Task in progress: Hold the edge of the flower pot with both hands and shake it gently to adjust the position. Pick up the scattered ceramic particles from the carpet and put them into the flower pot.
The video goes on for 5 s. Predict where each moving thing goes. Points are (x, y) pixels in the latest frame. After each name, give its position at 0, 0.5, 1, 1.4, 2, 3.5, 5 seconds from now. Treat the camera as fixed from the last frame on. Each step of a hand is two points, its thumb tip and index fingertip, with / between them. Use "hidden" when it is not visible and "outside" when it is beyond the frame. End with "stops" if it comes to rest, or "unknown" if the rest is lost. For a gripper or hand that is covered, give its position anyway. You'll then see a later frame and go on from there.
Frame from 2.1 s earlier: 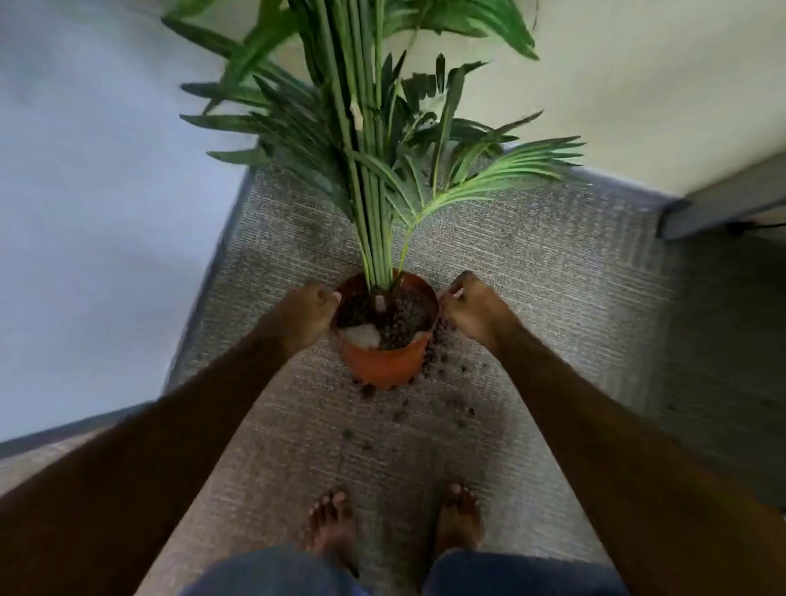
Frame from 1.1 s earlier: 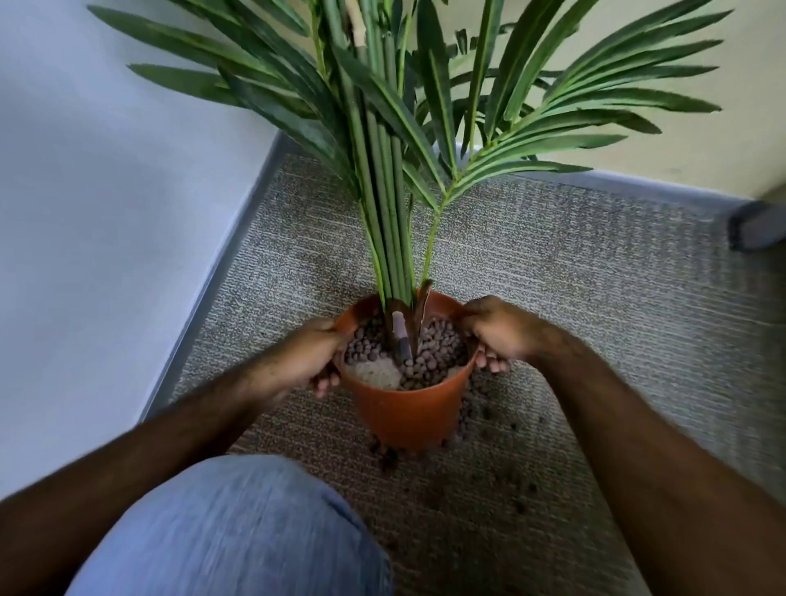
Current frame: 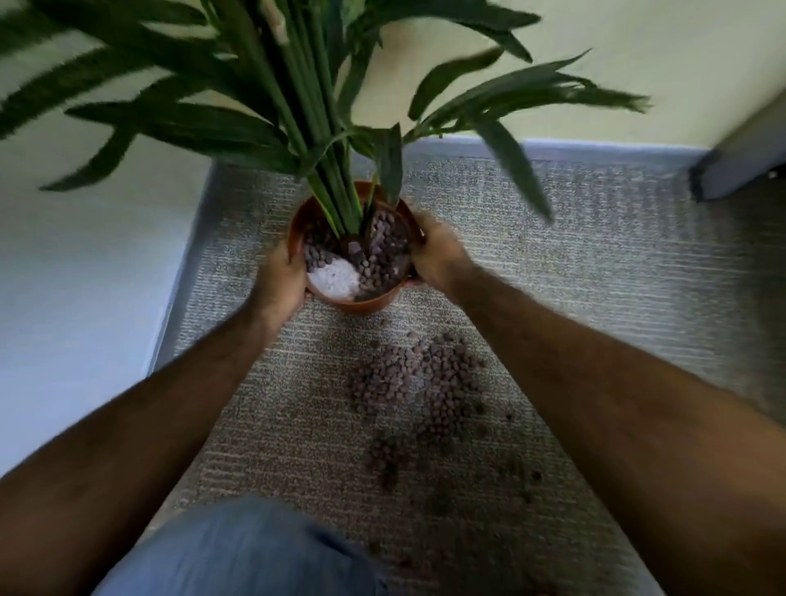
handful of clay pebbles: hidden hidden hidden (372, 366) (358, 349) hidden hidden
handful of clay pebbles: hidden hidden hidden (449, 365) (465, 346) hidden hidden
left hand: (311, 234)/(327, 243) (287, 259)/(307, 272) (364, 375)/(362, 350) (377, 380)/(381, 365) (375, 365)/(377, 354) (310, 357)/(305, 334) (356, 398)/(366, 402)
right hand: (411, 249)/(397, 239) (420, 252)/(416, 252) (462, 356)/(474, 342) (443, 370)/(443, 345) (452, 356)/(456, 346) (437, 366)/(446, 346) (434, 391)/(430, 383)

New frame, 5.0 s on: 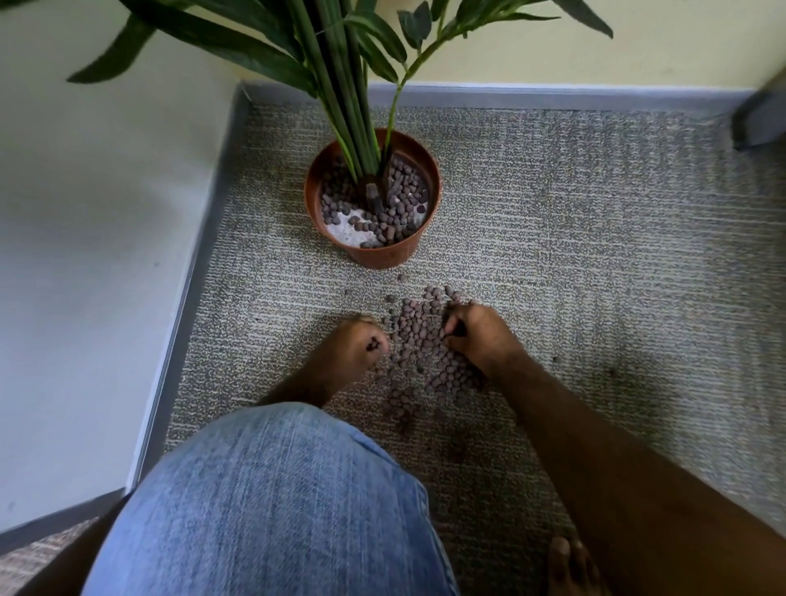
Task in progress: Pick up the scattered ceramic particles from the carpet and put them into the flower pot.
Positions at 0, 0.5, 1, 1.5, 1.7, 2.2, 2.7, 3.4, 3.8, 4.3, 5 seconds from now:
handful of clay pebbles: (373, 344) (366, 305) (340, 218) hidden hidden hidden hidden hidden hidden hidden hidden
handful of clay pebbles: (456, 328) (450, 333) (464, 252) (405, 208) hidden hidden hidden hidden hidden hidden hidden
handful of clay pebbles: hidden hidden hidden hidden hidden hidden (384, 368) (337, 232) hidden hidden hidden
handful of clay pebbles: hidden hidden hidden hidden hidden hidden (438, 318) (455, 196) hidden hidden hidden
left hand: (375, 350)/(385, 353) (384, 314)/(386, 306) (359, 227)/(360, 211) (342, 238)/(348, 220) (352, 297)/(352, 281) (392, 382)/(383, 356) (388, 377)/(394, 370) (357, 241)/(355, 226) (333, 230)/(337, 212) (315, 333)/(305, 322) (402, 342)/(408, 317)
right hand: (453, 344)/(449, 336) (452, 352)/(444, 342) (441, 263)/(441, 258) (410, 217)/(387, 206) (444, 216)/(437, 210) (441, 321)/(440, 294) (439, 324)/(431, 323) (426, 208)/(427, 195) (426, 211)/(412, 197) (458, 315)/(463, 300) (427, 342)/(423, 325)

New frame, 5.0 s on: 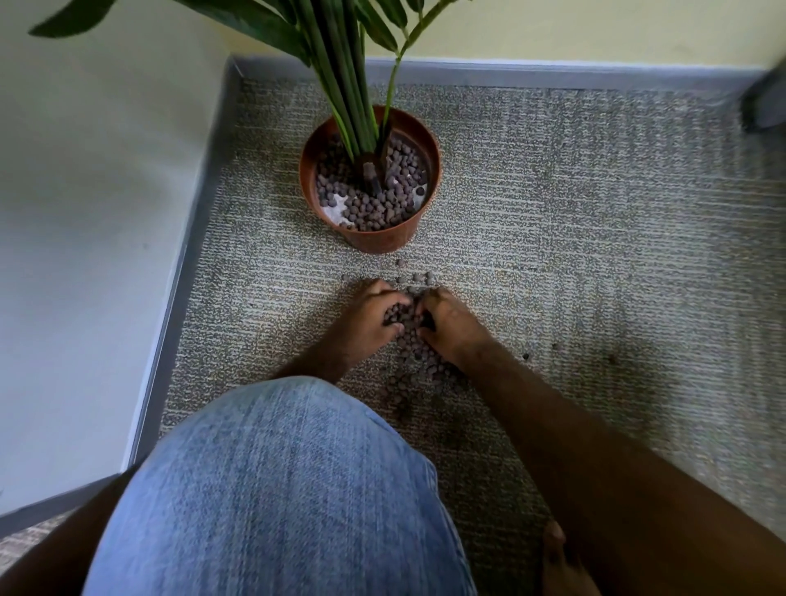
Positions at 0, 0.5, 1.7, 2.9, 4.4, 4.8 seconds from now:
handful of clay pebbles: (394, 315) (385, 316) (341, 250) hidden hidden hidden
handful of clay pebbles: (425, 318) (427, 323) (451, 213) hidden hidden hidden
handful of clay pebbles: hidden hidden hidden hidden (387, 334) (369, 295)
handful of clay pebbles: hidden hidden hidden hidden (416, 341) (444, 288)
left hand: (398, 328)/(405, 303) (391, 326)/(399, 322) (366, 266)/(365, 253) (349, 333)/(347, 317) (381, 341)/(387, 337) (380, 300)/(383, 292)
right hand: (424, 328)/(420, 310) (425, 337)/(417, 329) (427, 230)/(432, 217) (429, 300)/(432, 280) (421, 353)/(411, 343) (428, 298)/(427, 285)

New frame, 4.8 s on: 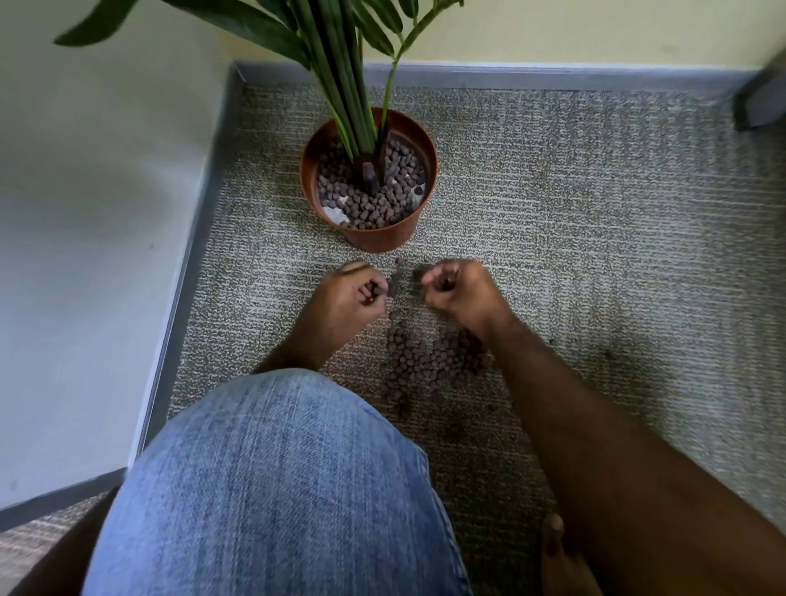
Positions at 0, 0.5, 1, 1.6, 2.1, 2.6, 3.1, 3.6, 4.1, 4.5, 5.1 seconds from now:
handful of clay pebbles: (370, 291) (339, 196) hidden hidden hidden hidden hidden hidden hidden hidden hidden
handful of clay pebbles: (442, 284) (396, 182) hidden hidden hidden hidden hidden hidden hidden hidden hidden
handful of clay pebbles: hidden hidden hidden (389, 290) (378, 286) (361, 228) (335, 220) hidden hidden hidden hidden
handful of clay pebbles: hidden hidden hidden (458, 335) (471, 306) (439, 182) hidden hidden hidden hidden hidden
handful of clay pebbles: hidden hidden hidden hidden hidden hidden hidden hidden (432, 334) (448, 329) (467, 304)
left hand: (380, 297)/(383, 288) (354, 211)/(359, 190) (340, 282)/(340, 267) (390, 303)/(392, 285) (387, 292)/(392, 289) (378, 232)/(382, 216) (354, 220)/(362, 208) (407, 352)/(407, 318) (408, 352)/(410, 334) (396, 355)/(407, 343) (400, 346)/(406, 341)
right hand: (427, 294)/(426, 282) (391, 200)/(381, 186) (452, 255)/(454, 253) (452, 343)/(453, 323) (457, 315)/(452, 308) (414, 198)/(417, 184) (403, 180)/(389, 169) (444, 314)/(448, 304) (434, 343)/(426, 333) (443, 344)/(438, 338) (448, 322)/(450, 315)

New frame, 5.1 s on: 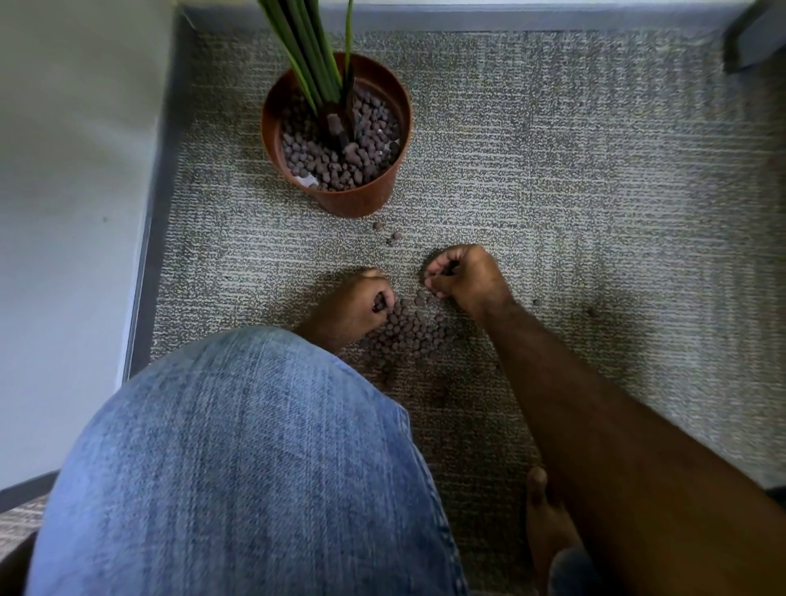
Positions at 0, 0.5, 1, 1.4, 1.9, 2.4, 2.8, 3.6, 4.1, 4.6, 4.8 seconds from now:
handful of clay pebbles: (379, 302) (390, 310) (333, 188) (305, 173) hidden hidden hidden hidden hidden hidden hidden
handful of clay pebbles: (448, 268) (447, 264) (409, 123) hidden hidden hidden hidden hidden hidden hidden hidden
handful of clay pebbles: hidden hidden hidden hidden hidden (382, 325) (378, 322) (381, 318) (371, 296) (338, 231) (306, 161)
handful of clay pebbles: hidden hidden hidden hidden hidden (411, 309) (416, 305) (437, 291) (445, 247) (379, 121) hidden
left hand: (381, 314)/(387, 309) (385, 314)/(392, 314) (350, 197)/(353, 187) (321, 177)/(331, 164) (382, 348)/(381, 317) (387, 337)/(391, 326) (388, 333)/(390, 322) (379, 317)/(382, 318) (370, 297)/(376, 299) (358, 232)/(359, 224) (327, 168)/(323, 154)
right hand: (429, 287)/(431, 280) (429, 278)/(430, 272) (386, 147)/(393, 131) (379, 141)/(355, 130) (433, 309)/(448, 287) (412, 317)/(402, 305) (413, 312)/(402, 302) (425, 305)/(420, 291) (425, 255)/(425, 241) (365, 143)/(361, 118) (374, 147)/(353, 130)

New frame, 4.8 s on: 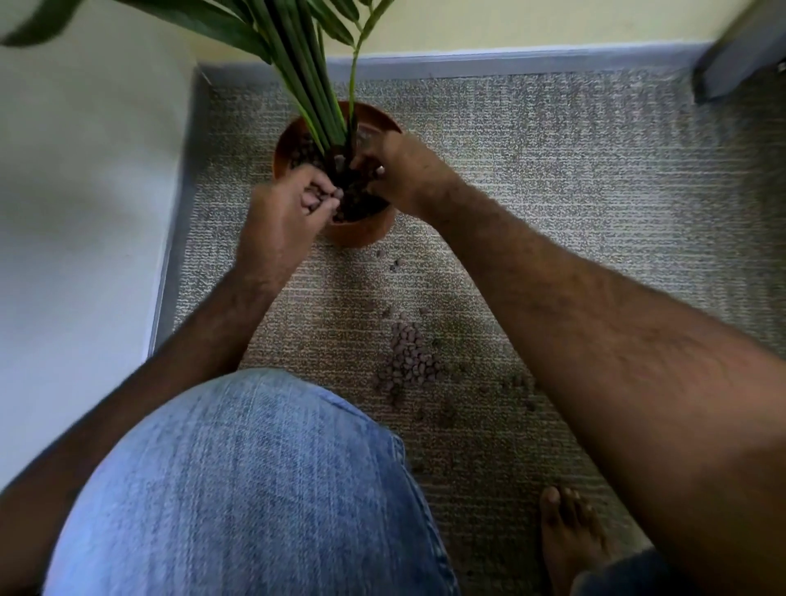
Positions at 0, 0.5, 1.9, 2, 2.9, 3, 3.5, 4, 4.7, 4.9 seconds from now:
handful of clay pebbles: hidden hidden (378, 321) (379, 321) (323, 192) (321, 188) hidden hidden hidden hidden
handful of clay pebbles: hidden hidden (415, 340) (414, 347) (378, 169) (372, 177) hidden hidden hidden hidden
handful of clay pebbles: hidden hidden hidden hidden hidden hidden hidden (402, 363) (388, 342) (389, 347)
left hand: (335, 202)/(331, 190) (364, 272)/(369, 256) (376, 333)/(383, 324) (376, 333)/(384, 323) (335, 204)/(342, 188) (332, 200)/(340, 185) (388, 340)/(390, 320) (404, 371)/(409, 358) (388, 349)/(397, 342) (385, 347)/(393, 345)
right hand: (378, 183)/(358, 168) (416, 288)/(419, 285) (419, 342)/(409, 342) (416, 340)/(409, 340) (372, 191)/(363, 179) (377, 190)/(358, 178) (434, 325)/(431, 319) (421, 384)/(417, 356) (417, 369)/(409, 361) (428, 376)/(417, 366)

